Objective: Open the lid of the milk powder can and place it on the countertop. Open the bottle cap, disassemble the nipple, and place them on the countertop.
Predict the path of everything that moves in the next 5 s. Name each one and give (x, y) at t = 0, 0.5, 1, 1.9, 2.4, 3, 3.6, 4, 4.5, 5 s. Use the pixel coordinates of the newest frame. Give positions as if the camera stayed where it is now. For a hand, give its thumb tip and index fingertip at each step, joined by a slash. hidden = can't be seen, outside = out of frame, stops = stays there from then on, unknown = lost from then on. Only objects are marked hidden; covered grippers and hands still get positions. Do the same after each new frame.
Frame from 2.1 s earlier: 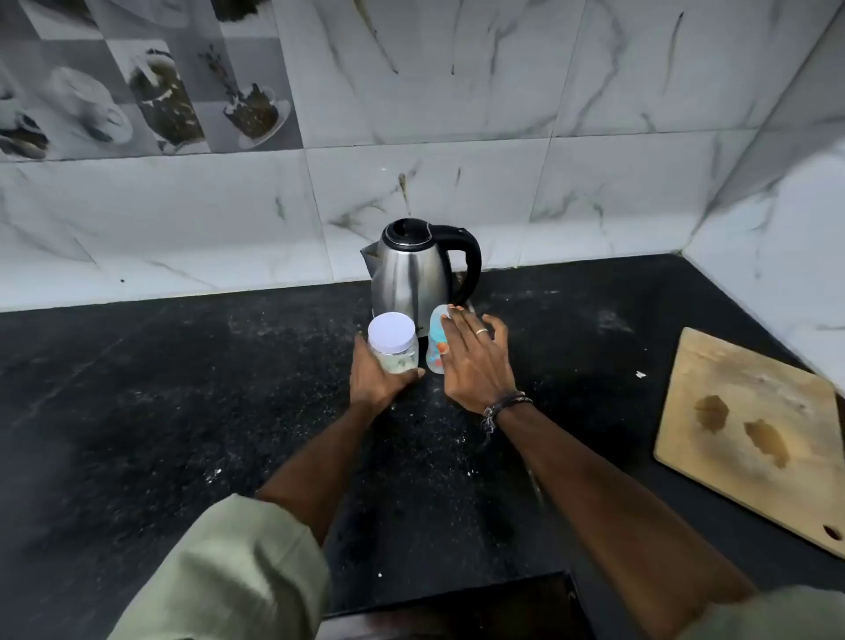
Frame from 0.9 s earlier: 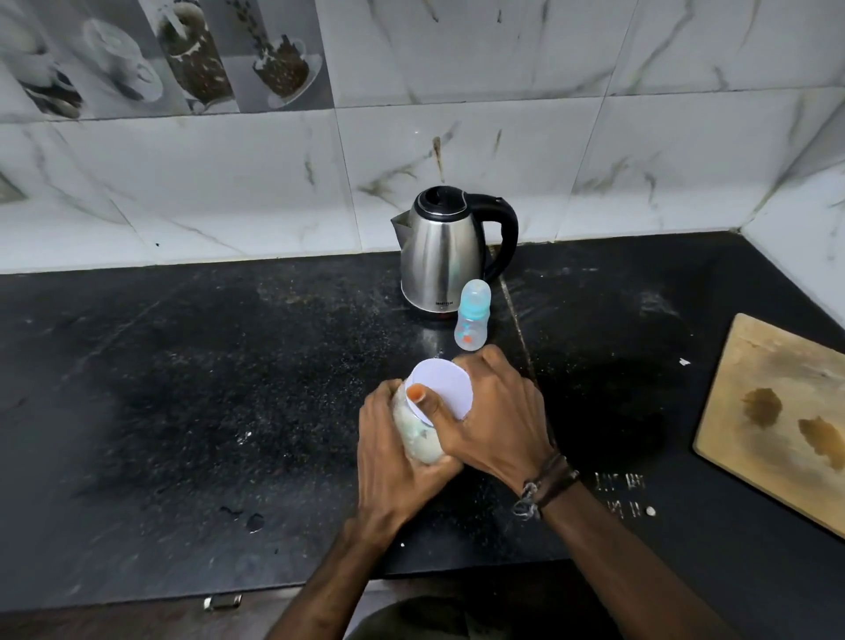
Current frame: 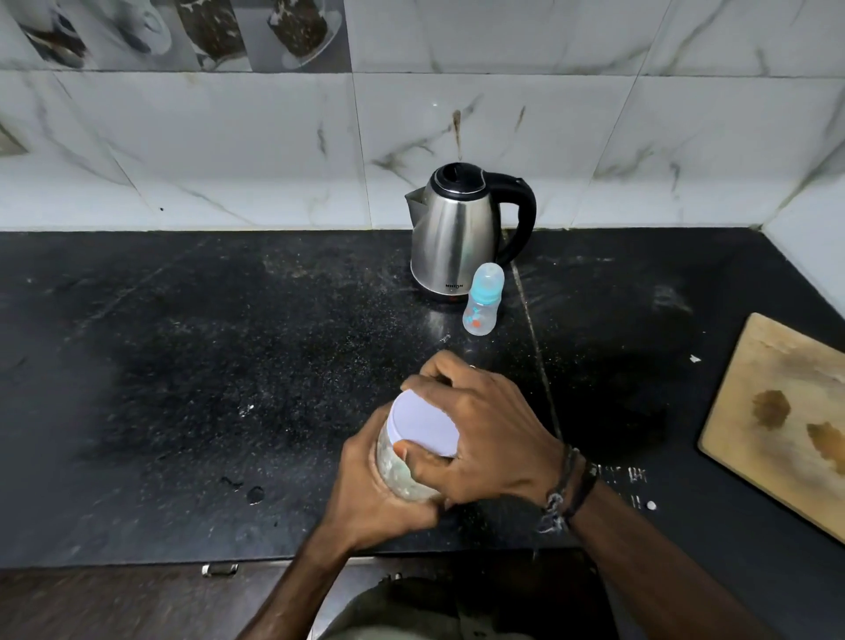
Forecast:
clear milk powder jar: (403, 465) (401, 451) (398, 448) (380, 461) (381, 461) (365, 423) (334, 420) (340, 418) (340, 421) (344, 415)
lavender jar lid: (425, 422) (409, 396) (403, 396) (394, 428) (375, 410) (392, 378) (411, 412) (405, 419) stops
left hand: (437, 493)/(420, 413) (435, 478)/(411, 405) (434, 470)/(400, 391) (410, 485)/(382, 400) (420, 486)/(389, 390) (401, 457)/(352, 384) (372, 452)/(327, 386) (377, 454)/(337, 390) (383, 460)/(314, 382) (408, 399)/(330, 320)
right hand: (401, 446)/(407, 391) (370, 409)/(432, 395) (367, 401)/(415, 337) (395, 492)/(332, 406) (345, 416)/(385, 391) (384, 421)/(354, 350) (403, 454)/(431, 441) (401, 454)/(422, 440) (395, 458)/(417, 423) (442, 393)/(440, 390)

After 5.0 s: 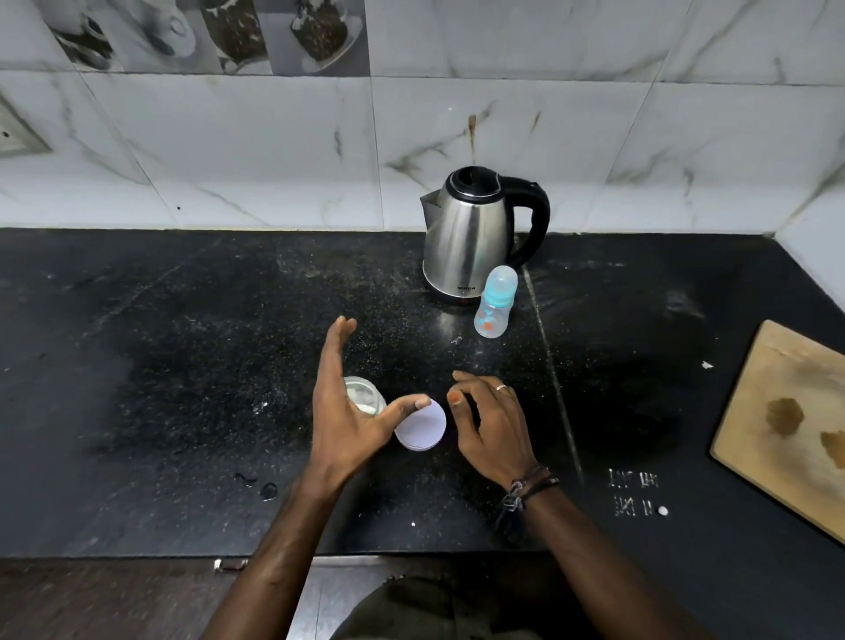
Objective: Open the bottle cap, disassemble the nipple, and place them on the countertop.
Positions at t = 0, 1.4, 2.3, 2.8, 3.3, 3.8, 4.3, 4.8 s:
clear baby bottle body: (492, 318) (495, 318) (490, 427) (497, 455) (476, 446) (469, 437) (471, 438) (462, 428)
clear dome bottle cap: (502, 281) (509, 282) (523, 368) (536, 379) (544, 358) (532, 387) stops
nipple with turquoise ring: (498, 296) (500, 301) (501, 396) (511, 410) (491, 408) (479, 402) (479, 401) (489, 383)
left hand: (424, 398)/(348, 319) (510, 320)/(498, 310) (517, 423)/(500, 401) (513, 461)/(511, 430) (495, 455)/(483, 416) (486, 449)/(472, 413) (486, 450)/(472, 416) (493, 431)/(475, 406)
right hand: (456, 394)/(454, 391) (497, 293)/(514, 267) (486, 372)/(504, 362) (542, 378)/(515, 340) (524, 365)/(542, 333) (518, 402)/(535, 369) (518, 396)/(551, 356) (453, 385)/(504, 384)

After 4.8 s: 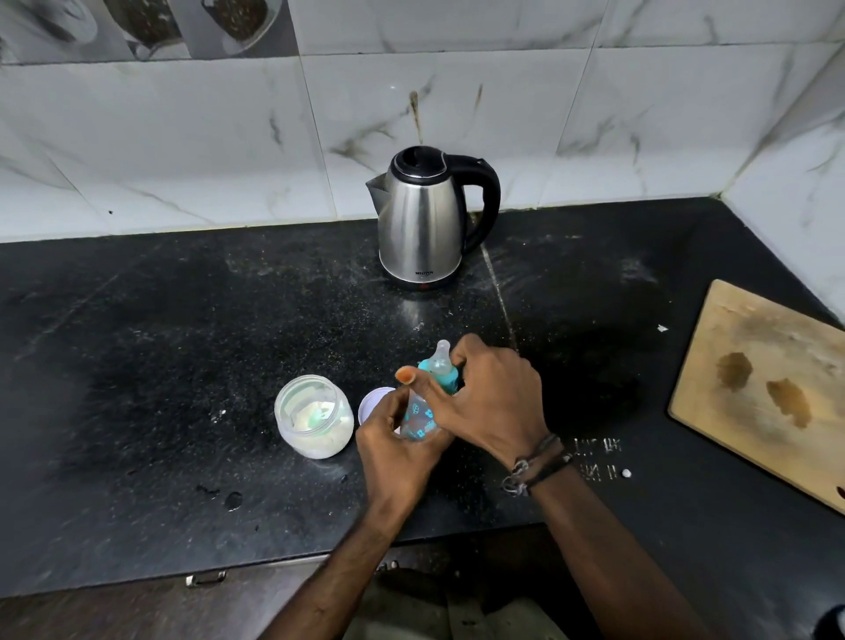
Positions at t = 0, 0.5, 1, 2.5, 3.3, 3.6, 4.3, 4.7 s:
clear baby bottle body: (421, 417) (422, 415) (424, 413) (422, 417) (441, 399) (457, 402) (459, 408) (459, 409)
nipple with turquoise ring: (440, 369) (450, 371) (442, 364) (440, 374) (499, 368) (513, 386) (508, 405) (508, 406)
left hand: (453, 416)/(433, 393) (462, 429)/(433, 402) (454, 426)/(429, 390) (451, 428)/(429, 395) (468, 416)/(441, 377) (484, 418)/(455, 378) (479, 428)/(454, 390) (487, 435)/(451, 381)
right hand: (401, 376)/(458, 368) (416, 368)/(464, 369) (410, 376)/(447, 335) (408, 391)/(437, 307) (488, 390)/(512, 314) (498, 408)/(524, 335) (502, 425)/(517, 362) (501, 428)/(520, 362)

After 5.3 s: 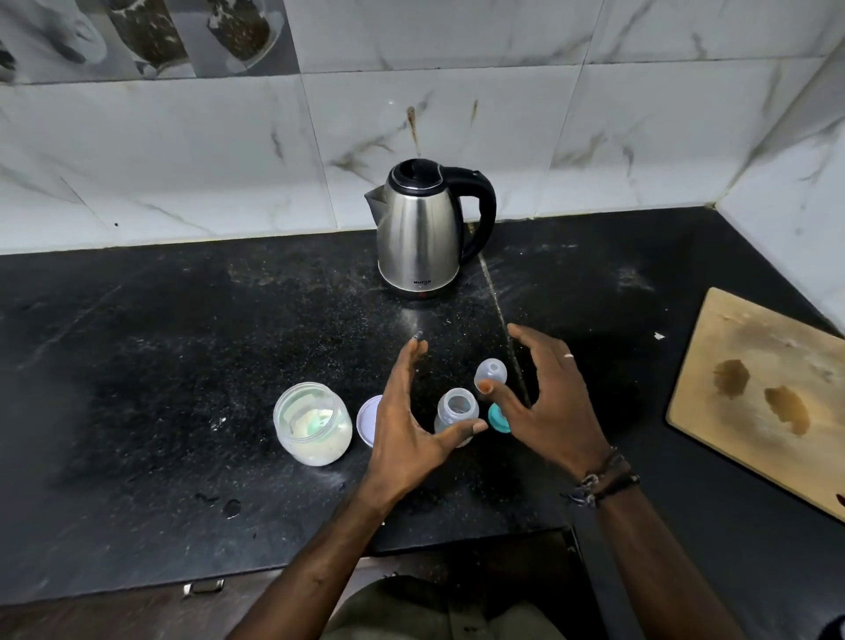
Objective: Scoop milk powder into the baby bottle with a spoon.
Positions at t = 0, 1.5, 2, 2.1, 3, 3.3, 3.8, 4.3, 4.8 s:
clear milk powder jar: (314, 425) (317, 424) (319, 415) (314, 412) (324, 413) (325, 412) (332, 409) (330, 413) (313, 424)
pale green measuring scoop: (318, 421) (326, 422) (329, 420) (319, 418) (320, 423) (319, 425) (327, 419) (332, 407) (330, 401)
left hand: (481, 421)/(413, 343) (355, 438)/(296, 390) (358, 428)/(298, 385) (356, 429)/(297, 385) (364, 429)/(303, 384) (364, 428)/(302, 384) (366, 426)/(304, 381) (360, 429)/(303, 387) (352, 438)/(296, 397)
right hand: (485, 381)/(509, 330) (338, 421)/(334, 388) (337, 418)/(337, 387) (329, 413)/(332, 387) (325, 422)/(345, 411) (325, 425)/(345, 413) (330, 397)/(347, 404) (357, 381)/(379, 397) (359, 374)/(373, 393)

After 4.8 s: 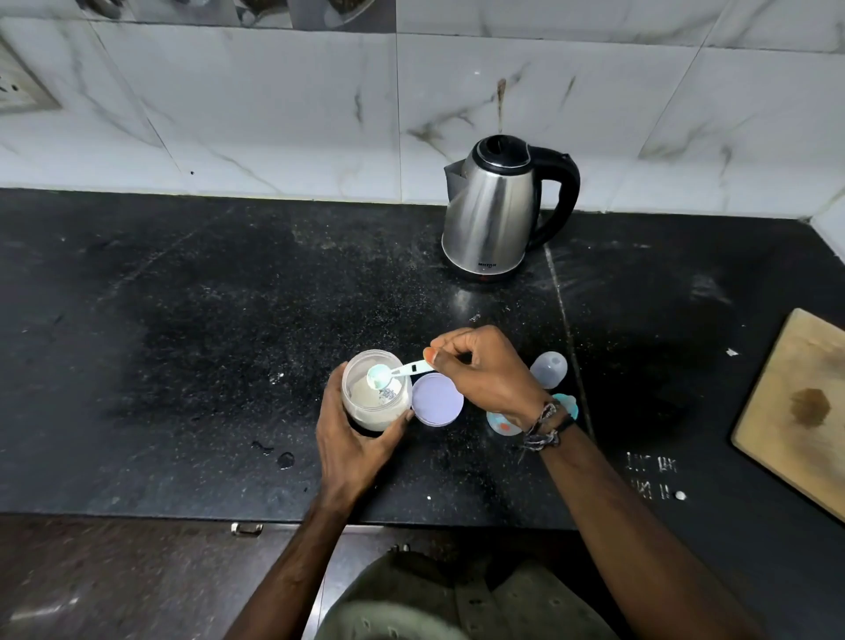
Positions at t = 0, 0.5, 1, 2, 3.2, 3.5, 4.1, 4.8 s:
clear baby bottle body: (504, 420) (504, 420) (504, 420) (537, 405) (531, 408) (528, 411) (527, 402) (527, 394)
pale green measuring scoop: (397, 372) (402, 371) (462, 347) (556, 383) (541, 393) (539, 397) (548, 381) (565, 355)
left hand: (412, 411)/(361, 364) (406, 416)/(344, 367) (456, 390)/(374, 331) (536, 420)/(520, 378) (539, 414)/(519, 374) (538, 418)/(520, 377) (541, 416)/(521, 374) (539, 409)/(525, 366)
right hand: (430, 349)/(440, 369) (433, 353)/(438, 378) (498, 337)/(489, 341) (593, 375)/(586, 385) (546, 399)/(562, 412) (544, 396)/(560, 409) (577, 362)/(583, 373) (613, 342)/(603, 354)

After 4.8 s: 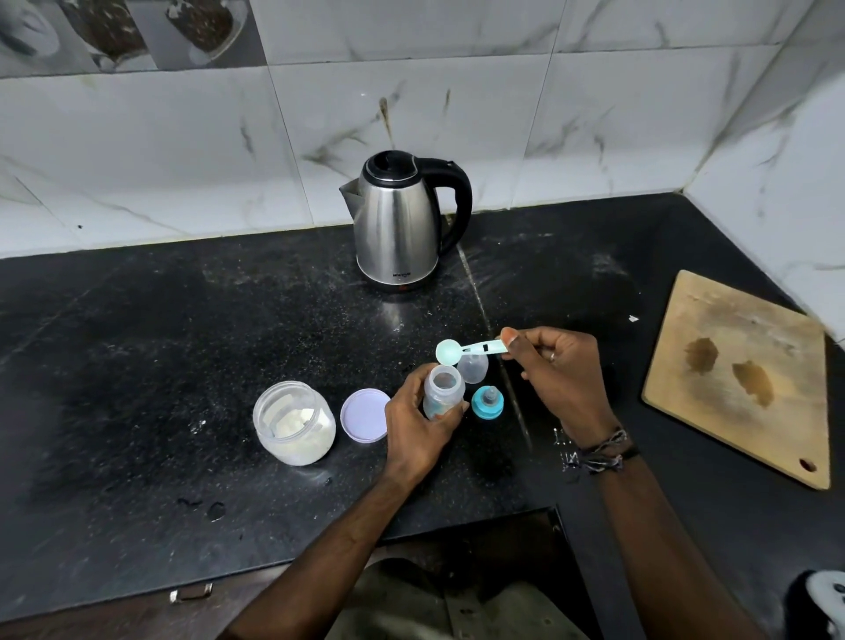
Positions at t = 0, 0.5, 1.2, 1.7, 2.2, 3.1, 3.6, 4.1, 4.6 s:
pale green measuring scoop: (467, 350) (468, 347) (385, 330) (299, 407) (277, 437) (292, 443) (288, 445) (302, 431) (302, 431)
left hand: (462, 405)/(440, 366) (464, 408)/(441, 370) (380, 391)/(310, 349) (322, 448)/(244, 397) (318, 444)/(261, 403) (321, 444)/(264, 401) (320, 444)/(263, 401) (299, 420)/(245, 375) (430, 388)/(377, 333)
right hand: (506, 329)/(500, 342) (508, 331)/(502, 345) (430, 315)/(422, 332) (311, 380)/(329, 393) (283, 407)/(294, 407) (297, 414)/(296, 388) (288, 404)/(288, 387) (286, 358)/(308, 373) (445, 300)/(440, 334)

